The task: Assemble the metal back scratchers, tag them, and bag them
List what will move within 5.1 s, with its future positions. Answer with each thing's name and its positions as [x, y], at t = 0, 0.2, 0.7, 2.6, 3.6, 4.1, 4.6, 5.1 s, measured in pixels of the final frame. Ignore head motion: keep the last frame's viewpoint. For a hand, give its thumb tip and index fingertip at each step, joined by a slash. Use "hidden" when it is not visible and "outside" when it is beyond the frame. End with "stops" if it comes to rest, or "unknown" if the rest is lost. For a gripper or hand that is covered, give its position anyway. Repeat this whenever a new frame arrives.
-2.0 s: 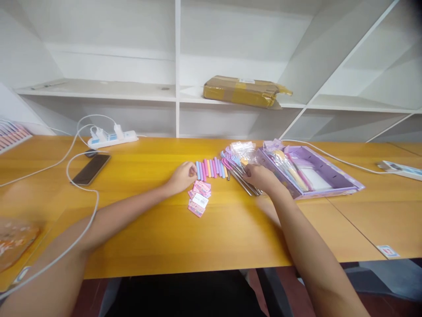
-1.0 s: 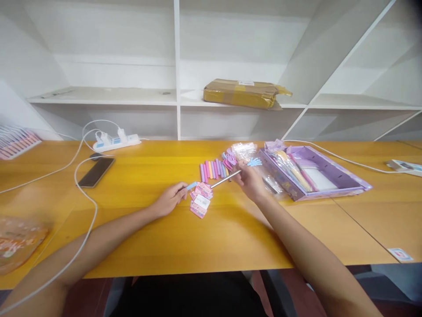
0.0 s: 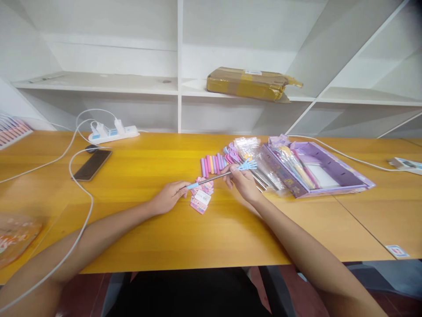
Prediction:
metal back scratcher with blue claw: [226, 174] [221, 177] [212, 183] [226, 185] [228, 172] [212, 176] [201, 183] [224, 172]
light blue handle grip: [191, 187] [191, 187] [192, 188] [133, 184] [162, 176] [190, 178] [183, 183] [143, 170]
left hand: [188, 188]/[189, 194] [188, 188]/[189, 195] [188, 190]/[191, 195] [135, 183]/[129, 188] [154, 179]/[148, 183] [185, 181]/[179, 183] [173, 182]/[173, 184] [133, 172]/[139, 172]
right hand: [231, 168]/[223, 176] [224, 172]/[217, 182] [211, 180]/[202, 187] [324, 183]/[311, 179] [298, 173]/[297, 177] [235, 176]/[239, 180] [227, 182]/[222, 179] [308, 176]/[299, 169]

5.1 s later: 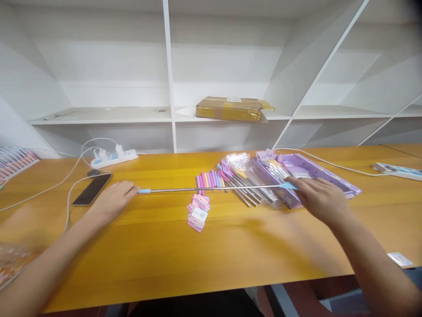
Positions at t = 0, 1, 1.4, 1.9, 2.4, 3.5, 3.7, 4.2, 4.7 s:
metal back scratcher with blue claw: [218, 188] [226, 178] [200, 198] [198, 205] [204, 187] [213, 182] [202, 185] [197, 199] [195, 207]
light blue handle grip: [142, 191] [155, 185] [183, 195] [182, 204] [170, 190] [148, 191] hidden hidden hidden
left hand: [133, 193]/[138, 193] [143, 189]/[152, 188] [171, 199]/[178, 202] [180, 205]/[176, 207] [173, 196]/[162, 196] [149, 193]/[141, 196] [159, 194]/[155, 196] [184, 203]/[177, 202] [185, 210]/[178, 210]
right hand: [295, 187]/[286, 181] [291, 176]/[293, 184] [217, 204]/[221, 209] [208, 205]/[213, 207] [240, 187]/[235, 187] [282, 178]/[281, 177] [253, 184]/[250, 182] [219, 199]/[217, 200] [212, 205]/[212, 207]

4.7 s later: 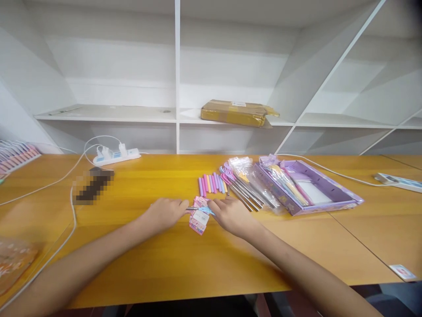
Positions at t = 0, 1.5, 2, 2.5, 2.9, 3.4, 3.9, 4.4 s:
metal back scratcher with blue claw: [198, 209] [233, 190] [213, 177] [199, 182] [200, 183] [198, 187] [196, 190] [207, 192]
light blue handle grip: hidden [147, 194] [195, 187] [190, 193] [191, 195] [189, 199] [186, 204] [193, 208]
clear plastic bag: hidden hidden hidden hidden [267, 187] [241, 170] [182, 198] [201, 219]
left hand: [188, 211]/[180, 211] [138, 198]/[128, 202] [190, 192]/[182, 202] [190, 197]/[191, 205] [190, 199]/[191, 206] unknown
right hand: [214, 207]/[215, 210] [337, 194]/[336, 199] [244, 171]/[246, 176] [261, 177]/[265, 177] [257, 182]/[263, 182] [245, 169]/[241, 164] [196, 215]/[190, 211] [202, 195]/[201, 198]

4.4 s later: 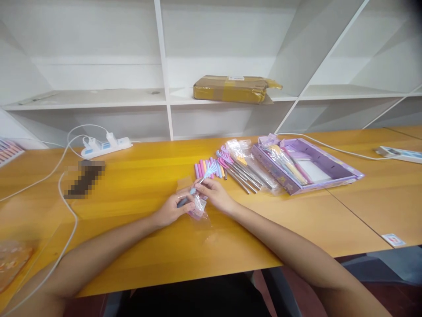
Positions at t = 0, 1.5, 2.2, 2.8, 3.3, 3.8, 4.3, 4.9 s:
metal back scratcher with blue claw: [201, 180] [202, 187] [199, 188] [184, 182] [174, 180] [164, 179] [167, 176] [170, 176]
light blue handle grip: [187, 196] hidden hidden [197, 187] [188, 186] [178, 191] [179, 188] [182, 189]
clear plastic bag: [196, 207] [160, 178] [172, 180] [160, 174] [157, 174] [162, 177] [168, 179] [171, 178]
left hand: [195, 202]/[194, 207] [174, 178]/[176, 179] [184, 185]/[188, 187] [171, 174]/[171, 178] [169, 173]/[171, 177] [193, 199]/[196, 198] [187, 190]/[190, 193] [190, 193]/[191, 200]
right hand: [196, 183]/[196, 186] [204, 187]/[209, 194] [199, 191]/[198, 194] [202, 190]/[195, 181] [197, 194]/[194, 186] [189, 209]/[194, 193] [197, 199]/[192, 183] [194, 198]/[194, 197]

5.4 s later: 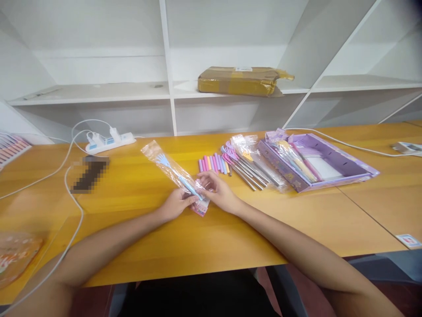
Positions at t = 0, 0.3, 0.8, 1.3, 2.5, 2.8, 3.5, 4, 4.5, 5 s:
metal back scratcher with blue claw: [176, 173] [182, 169] [195, 182] [187, 218] [194, 233] [198, 230] stops
light blue handle grip: [189, 188] [193, 188] [204, 208] [194, 248] [198, 270] [200, 267] [200, 269] stops
clear plastic bag: [175, 173] [181, 170] [196, 184] [191, 233] [196, 249] stops
pink paper tag: hidden hidden hidden [200, 190] [189, 195] [198, 187] [197, 185] [197, 183] [196, 186] [195, 189]
left hand: [200, 197]/[197, 197] [199, 196]/[197, 205] [202, 212]/[201, 222] [184, 176]/[182, 174] [188, 181]/[191, 187] [194, 191]/[197, 185] stops
right hand: [197, 190]/[197, 179] [197, 191]/[201, 192] [198, 194]/[200, 195] [200, 190]/[206, 198] [199, 199]/[196, 199] [204, 188]/[204, 188] [206, 186]/[194, 179] [205, 184]/[201, 180] [205, 186]/[200, 183] [204, 193]/[194, 187]

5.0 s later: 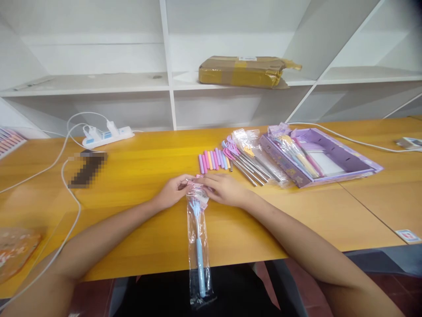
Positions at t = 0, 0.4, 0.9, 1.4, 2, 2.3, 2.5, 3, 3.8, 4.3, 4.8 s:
metal back scratcher with blue claw: [198, 228] [196, 230] [195, 229] [197, 228] [196, 233] [196, 233] [197, 234] [194, 234] [198, 212] [330, 111] [305, 152]
light blue handle grip: [200, 267] [199, 268] [199, 268] [199, 266] [198, 272] [198, 272] [198, 273] [196, 274] [208, 241] [331, 139] hidden
clear plastic bag: [199, 246] [198, 246] [197, 246] [198, 245] [197, 248] [197, 248] [197, 249] [195, 249] [202, 223] [330, 113] [305, 153]
pink paper tag: [195, 184] [192, 187] [192, 190] [194, 186] [193, 192] [193, 191] [194, 190] [192, 189] [182, 172] [333, 66] [284, 130]
left hand: [195, 186]/[198, 180] [189, 178]/[195, 183] [188, 177]/[195, 181] [196, 189]/[196, 181] [197, 197]/[200, 191] [198, 198]/[201, 191] [197, 194]/[201, 190] [197, 197]/[198, 188] [182, 171]/[180, 169] [184, 176]/[186, 176] [186, 181]/[190, 178]
right hand: [204, 188]/[194, 183] [205, 187]/[193, 182] [202, 194]/[189, 186] [207, 185]/[195, 182] [209, 194]/[200, 197] [209, 196]/[203, 202] [211, 196]/[205, 204] [209, 199]/[210, 205] [197, 211]/[198, 205] [324, 109]/[312, 121] [313, 140]/[304, 140]

